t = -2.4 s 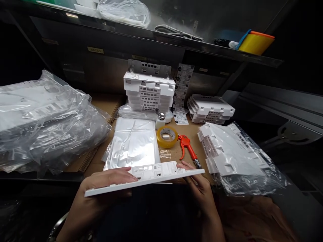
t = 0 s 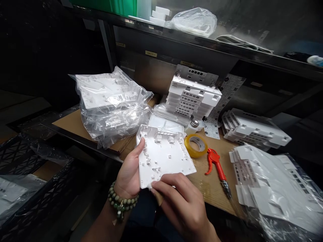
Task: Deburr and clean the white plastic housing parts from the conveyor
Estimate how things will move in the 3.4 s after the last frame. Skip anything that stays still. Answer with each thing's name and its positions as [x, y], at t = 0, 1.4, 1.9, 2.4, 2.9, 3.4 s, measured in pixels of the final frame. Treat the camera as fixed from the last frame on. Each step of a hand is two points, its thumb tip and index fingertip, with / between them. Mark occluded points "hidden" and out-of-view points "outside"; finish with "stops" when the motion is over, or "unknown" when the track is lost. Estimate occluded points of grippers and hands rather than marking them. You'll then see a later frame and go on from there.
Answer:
white plastic router housing: [164, 156] [139, 158] [144, 165] [151, 173] [160, 186] [166, 182]
small white wipe: [151, 186] [200, 176] [216, 155] [217, 155] [177, 149] [193, 141]
left hand: [148, 139]/[170, 135] [118, 139]/[128, 139] unknown
right hand: [154, 192]/[149, 185] [204, 178]/[201, 174] [214, 158]/[211, 153] [215, 158]/[212, 154] [177, 159]/[172, 149] [193, 146]/[190, 140]

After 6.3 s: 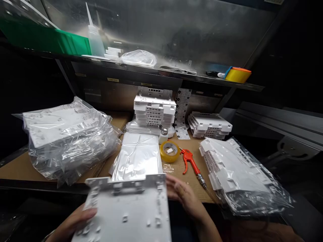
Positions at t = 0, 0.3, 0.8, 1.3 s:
white plastic router housing: [126, 214] [178, 189] [190, 184] hidden
right hand: [175, 179]/[169, 177] [205, 185]/[195, 180] [219, 187]/[211, 180] unknown

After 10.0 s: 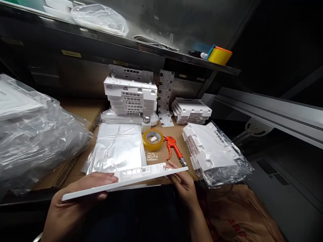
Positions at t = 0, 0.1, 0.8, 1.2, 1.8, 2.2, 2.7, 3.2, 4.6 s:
white plastic router housing: [129, 180] [131, 179] [87, 172] [103, 165] [104, 163] [106, 162] [106, 163] [107, 163] [107, 171]
small white wipe: [153, 138] [153, 138] [152, 138] [150, 130] [151, 115] [148, 117] [125, 146] [117, 160] [141, 156]
right hand: [169, 175]/[166, 167] [169, 175]/[165, 167] [153, 139]/[151, 138] [150, 131]/[150, 129] [150, 114]/[150, 113] [148, 117]/[146, 119] [124, 144]/[123, 143] [119, 160]/[113, 161] [140, 159]/[136, 159]

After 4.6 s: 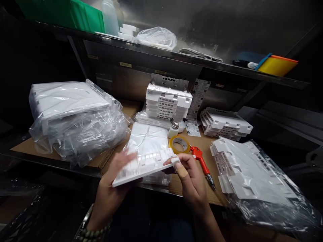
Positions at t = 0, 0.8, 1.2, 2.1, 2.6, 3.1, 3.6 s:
white plastic router housing: [146, 167] [156, 159] [148, 160] [130, 166] [136, 175] [143, 185] [149, 194]
small white wipe: [175, 161] [151, 197] [137, 205] [187, 174] [188, 152] [192, 155] [154, 153]
left hand: [136, 176]/[132, 156] [137, 150]/[136, 138] [134, 152]/[125, 136] [101, 155]/[111, 153] unknown
right hand: [177, 165]/[173, 163] [156, 202]/[151, 196] [143, 206]/[137, 207] [192, 177]/[188, 172] [195, 156]/[191, 151] [195, 158]/[191, 154] [159, 157]/[154, 152]

